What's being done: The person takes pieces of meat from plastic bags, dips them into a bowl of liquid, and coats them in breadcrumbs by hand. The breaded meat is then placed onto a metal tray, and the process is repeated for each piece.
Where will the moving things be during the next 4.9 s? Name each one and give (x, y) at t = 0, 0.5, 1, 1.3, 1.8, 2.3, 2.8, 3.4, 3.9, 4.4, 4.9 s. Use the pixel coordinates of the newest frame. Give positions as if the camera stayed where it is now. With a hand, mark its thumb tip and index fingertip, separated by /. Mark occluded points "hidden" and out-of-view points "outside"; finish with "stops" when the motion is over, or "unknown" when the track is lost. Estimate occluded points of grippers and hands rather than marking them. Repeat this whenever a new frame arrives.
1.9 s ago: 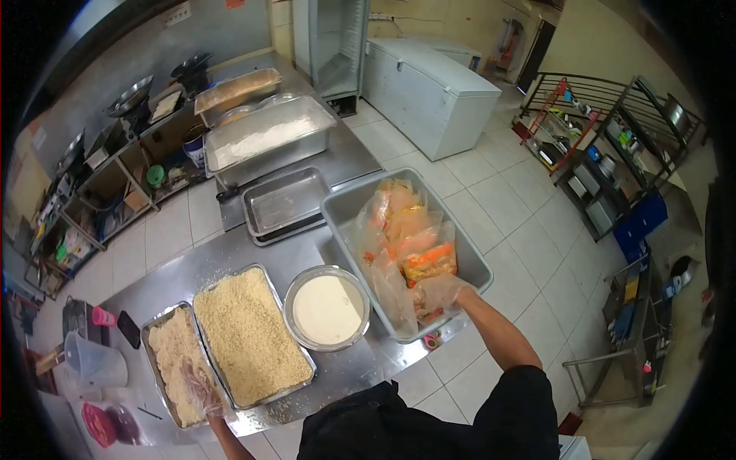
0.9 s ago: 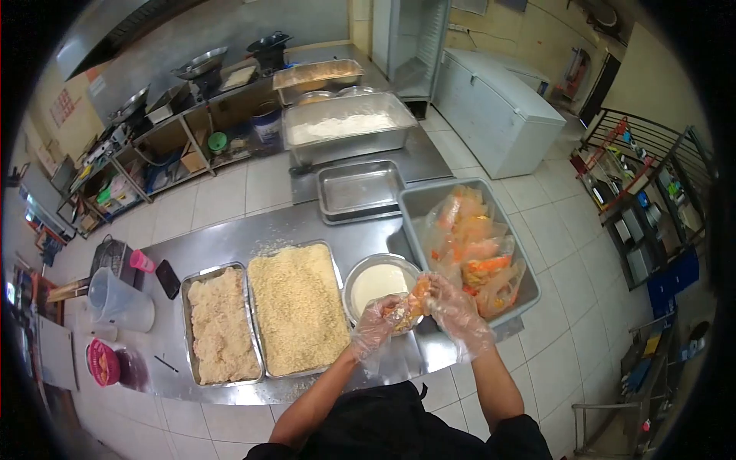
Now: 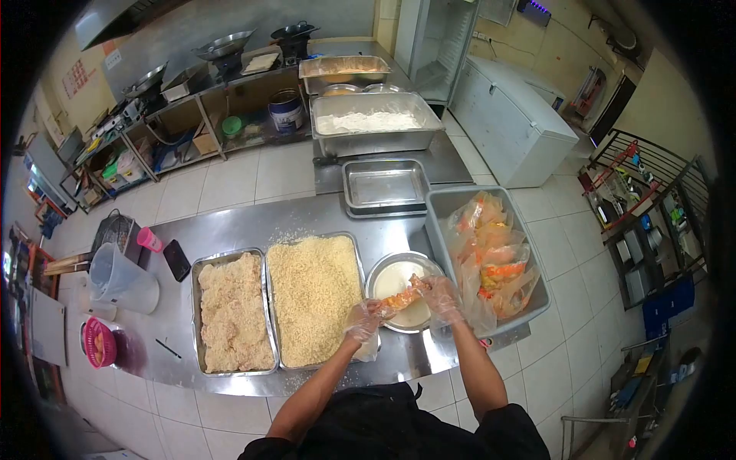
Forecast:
marinated meat fillet: (399, 300) (401, 301) (425, 266) (432, 264) (424, 269) (421, 277) (397, 287) (300, 316) (300, 316) hidden hidden
left hand: (385, 313)/(381, 304) (351, 320)/(345, 310) (324, 333)/(318, 321) (319, 330)/(317, 322) (316, 328)/(317, 323) (315, 328)/(317, 324) (314, 328)/(316, 323) (284, 320)/(280, 308) (292, 312)/(290, 304) (306, 337)/(297, 325) (296, 352)/(280, 332)
right hand: (417, 285)/(423, 285) (415, 281)/(423, 279) (448, 254)/(447, 248) (457, 249)/(454, 241) (448, 260)/(445, 254) (447, 271)/(445, 264) (408, 277)/(409, 269) (343, 325)/(336, 312) (324, 310)/(313, 278) (322, 323)/(320, 303) (302, 309)/(306, 307)

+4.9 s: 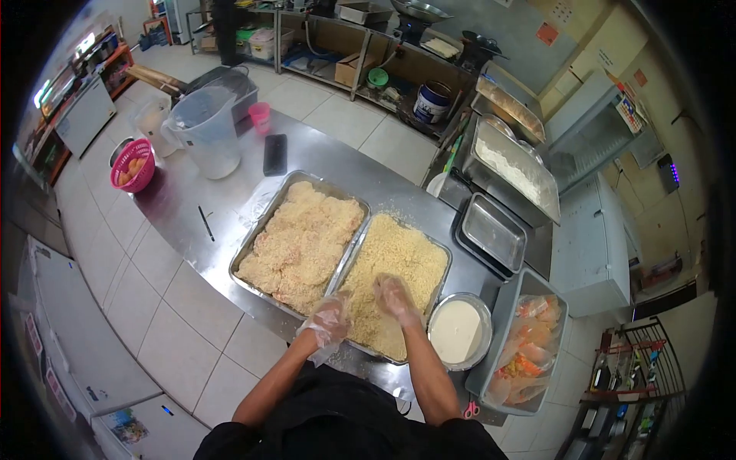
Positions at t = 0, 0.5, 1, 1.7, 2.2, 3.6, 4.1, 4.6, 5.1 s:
marinated meat fillet: hidden hidden hidden (388, 306) hidden (375, 261) (270, 217) (286, 225) hidden
left hand: (349, 321)/(347, 294) (347, 329)/(345, 304) (356, 332)/(355, 307) (370, 318)/(371, 288) (376, 279)/(380, 248) (299, 323)/(300, 301) (277, 314)/(275, 296) (274, 298)/(274, 281) (287, 233)/(287, 229)
right hand: (376, 286)/(378, 287) (390, 273)/(390, 261) (406, 284)/(409, 264) (386, 327)/(395, 311) (407, 275)/(414, 268) (367, 269)/(384, 253) (285, 213)/(279, 190) (308, 244)/(304, 226) (407, 289)/(409, 278)

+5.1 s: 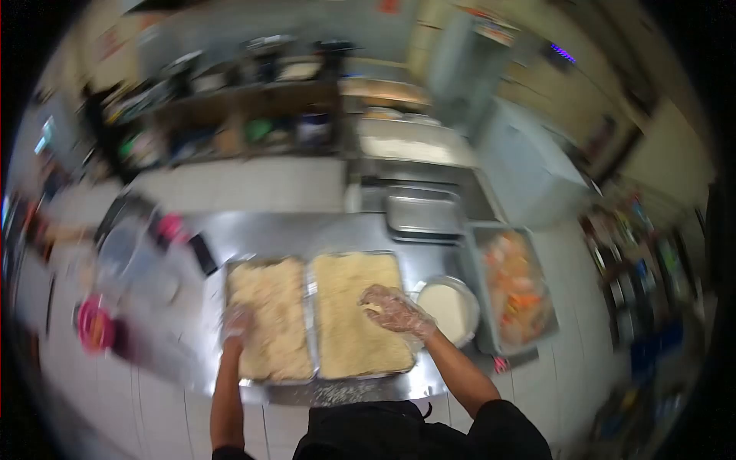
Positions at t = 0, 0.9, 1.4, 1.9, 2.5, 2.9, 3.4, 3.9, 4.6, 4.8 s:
marinated meat fillet: hidden hidden hidden (533, 313) (566, 303) (446, 301) (422, 326) (429, 329) (434, 318) (441, 314)
left hand: (249, 318)/(248, 315) (266, 319)/(261, 303) (301, 325)/(275, 314) (350, 317)/(338, 300) (383, 324)/(375, 305) (440, 330)/(438, 316) (414, 348)/(409, 339) (420, 342)/(417, 335) (391, 343)/(389, 334) (373, 346)/(371, 340)
right hand: (370, 311)/(366, 301) (518, 315)/(520, 308) (527, 329)/(527, 320) (547, 317)/(549, 314) (576, 303)/(570, 296) (457, 316)/(462, 281) (438, 311)/(437, 300) (456, 314)/(455, 312) (451, 302)/(453, 299) (460, 295)/(462, 291)

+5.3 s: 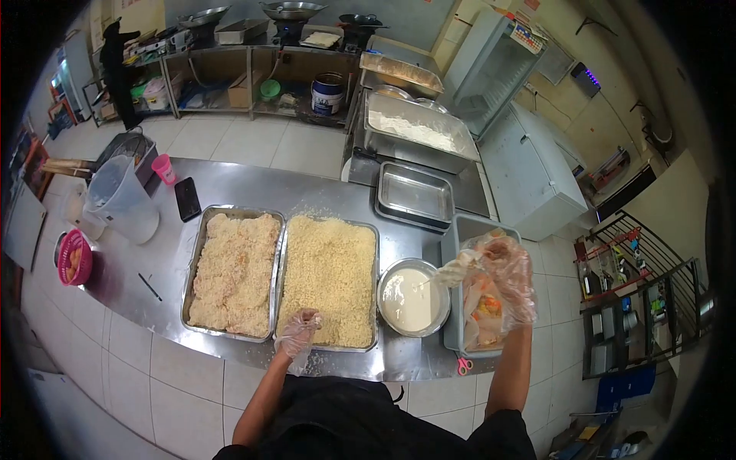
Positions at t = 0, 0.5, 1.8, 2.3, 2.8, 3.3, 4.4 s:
marinated meat fillet: (460, 267) (450, 277) (339, 279) (339, 279) (339, 279) hidden hidden
left hand: (318, 320)/(317, 315) (316, 323)/(315, 314) (300, 292)/(297, 279) (331, 233)/(329, 232) (325, 273)/(323, 249) (321, 311)/(314, 285) (307, 327)/(295, 306)
right hand: (484, 258)/(489, 250) (474, 270)/(478, 259) (356, 302)/(355, 295) (337, 248)/(344, 237) (357, 270)/(350, 251) (351, 294)/(354, 280) (340, 277)/(338, 247)

